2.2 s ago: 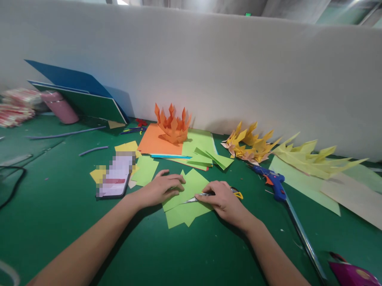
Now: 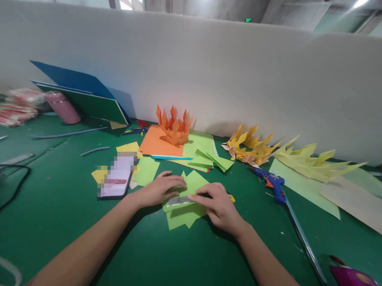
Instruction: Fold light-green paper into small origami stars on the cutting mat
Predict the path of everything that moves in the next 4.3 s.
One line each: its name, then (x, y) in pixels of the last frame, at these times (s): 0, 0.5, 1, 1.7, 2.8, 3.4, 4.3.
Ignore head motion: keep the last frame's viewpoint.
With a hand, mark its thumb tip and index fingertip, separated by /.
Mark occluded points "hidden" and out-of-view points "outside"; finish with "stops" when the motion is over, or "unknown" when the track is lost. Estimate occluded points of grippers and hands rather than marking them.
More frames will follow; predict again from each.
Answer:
yellow and black utility knife: (202, 199) (226, 187) (226, 186) (226, 186) (226, 186) (220, 182) (228, 183)
light-green folded paper triangle: (192, 184) (192, 187) (188, 187) (191, 184) (216, 160) stops
light-green paper strip: hidden hidden (181, 200) (144, 162) (143, 171) stops
light-green paper sheet: (189, 216) (189, 216) (189, 216) (189, 216) (194, 199) (195, 201) (194, 203)
left hand: (178, 192)/(187, 191) (184, 212)/(191, 183) (182, 195)/(192, 179) (161, 172)/(165, 173) (185, 212)/(187, 194) (183, 211)/(187, 191) (186, 205)/(190, 181)
right hand: (203, 201)/(185, 197) (207, 186)/(199, 179) (191, 202)/(190, 182) (206, 197)/(200, 193) (212, 183)/(205, 179) (219, 183)/(215, 177) (200, 188)/(196, 184)

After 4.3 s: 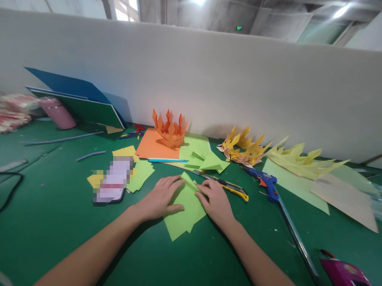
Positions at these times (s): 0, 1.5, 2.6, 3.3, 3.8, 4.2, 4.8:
light-green paper sheet: (190, 203) (186, 193) (185, 202) (190, 195) stops
left hand: (184, 208)/(187, 184) (179, 177)/(170, 185) (185, 191)/(182, 189) (180, 182)/(177, 175) (180, 180)/(177, 177) (166, 206)/(176, 204) (178, 175)/(174, 181)
right hand: (197, 189)/(193, 186) (196, 195)/(198, 172) (183, 193)/(191, 202) (192, 183)/(192, 185) (191, 185)/(194, 188) stops

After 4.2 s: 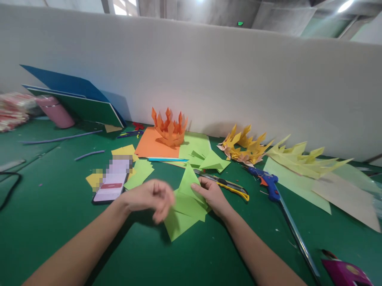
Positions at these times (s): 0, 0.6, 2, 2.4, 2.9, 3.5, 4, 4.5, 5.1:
light-green paper sheet: (189, 196) (188, 196) (194, 205) (193, 207) (194, 211) (193, 215) (194, 219) (192, 217) (182, 202)
left hand: (165, 207)/(176, 205) (177, 175)/(174, 181) (188, 200)/(185, 188) (188, 197)/(185, 189) (186, 199)/(187, 199) (184, 202)/(193, 194) (184, 206)/(195, 198) (181, 204)/(193, 193) (172, 193)/(181, 182)
right hand: (190, 185)/(194, 189) (190, 186)/(193, 190) (185, 190)/(189, 190) (186, 186)/(191, 190) (189, 182)/(194, 188) (190, 179)/(193, 186) (191, 180)/(193, 183) (193, 179)/(193, 179) (186, 190)/(184, 182)

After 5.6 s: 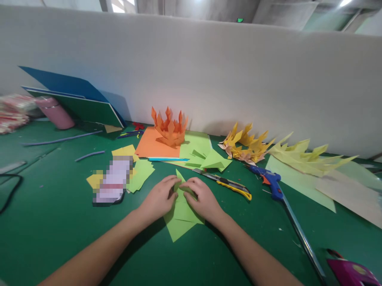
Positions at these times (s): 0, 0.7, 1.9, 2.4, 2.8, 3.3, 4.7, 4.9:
left hand: (173, 192)/(183, 183) (173, 191)/(181, 190) (177, 210)/(177, 190) (172, 191)/(177, 189) (172, 194)/(178, 186) (176, 194)/(181, 183) (177, 198)/(182, 180) (177, 198)/(182, 180)
right hand: (186, 192)/(178, 189) (185, 194)/(175, 189) (184, 195)/(173, 192) (184, 195)/(174, 193) (183, 195)/(174, 193) (183, 194)/(177, 183) (198, 193)/(198, 206) (198, 196)/(208, 212)

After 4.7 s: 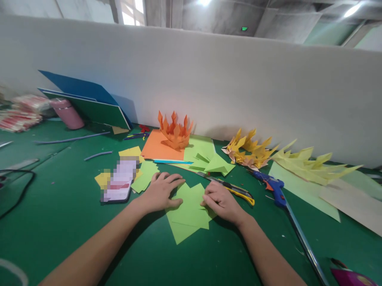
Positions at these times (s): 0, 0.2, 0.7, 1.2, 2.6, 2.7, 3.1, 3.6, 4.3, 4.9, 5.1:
light-green paper sheet: (189, 207) (190, 207) (189, 202) (193, 186) (182, 204) (181, 205) (181, 203) (183, 198) (186, 197) stops
light-green paper sheet: (183, 230) (183, 230) (183, 230) (183, 230) (183, 230) (183, 230) (183, 230) (190, 219) stops
left hand: (181, 199)/(187, 182) (181, 200)/(187, 182) (179, 200)/(191, 182) (178, 176)/(179, 178) (181, 195)/(181, 191) (182, 198)/(181, 191) (180, 201)/(180, 190) (181, 189)/(184, 193) (180, 200)/(185, 194) (180, 199)/(188, 196) (180, 199)/(188, 196)
right hand: (203, 195)/(202, 208) (203, 198)/(212, 215) (196, 202)/(202, 200) (196, 201)/(200, 199) (196, 207)/(184, 211) (198, 207)/(184, 211) (188, 209)/(186, 212) (188, 200)/(190, 201) (193, 194)/(189, 186) (195, 192)/(191, 193) (196, 195)/(192, 198)

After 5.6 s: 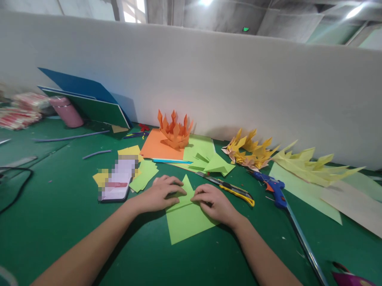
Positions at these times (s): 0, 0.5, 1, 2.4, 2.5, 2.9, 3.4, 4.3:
yellow and black utility knife: (227, 187) (227, 187) (227, 187) (227, 187) (224, 186) (215, 191) (219, 195) (216, 195)
left hand: (178, 200)/(186, 196) (179, 200)/(185, 197) (181, 200)/(185, 197) (182, 212)/(185, 195) (181, 211)/(183, 195) (182, 211)/(183, 208) (184, 199)/(189, 204) (178, 191)/(185, 194)
right hand: (199, 199)/(189, 204) (195, 206)/(185, 207) (180, 214)/(172, 214) (223, 184)/(218, 186) (222, 186)/(219, 184) (214, 191)/(207, 188) (209, 198)/(200, 198) (206, 196)/(196, 195)

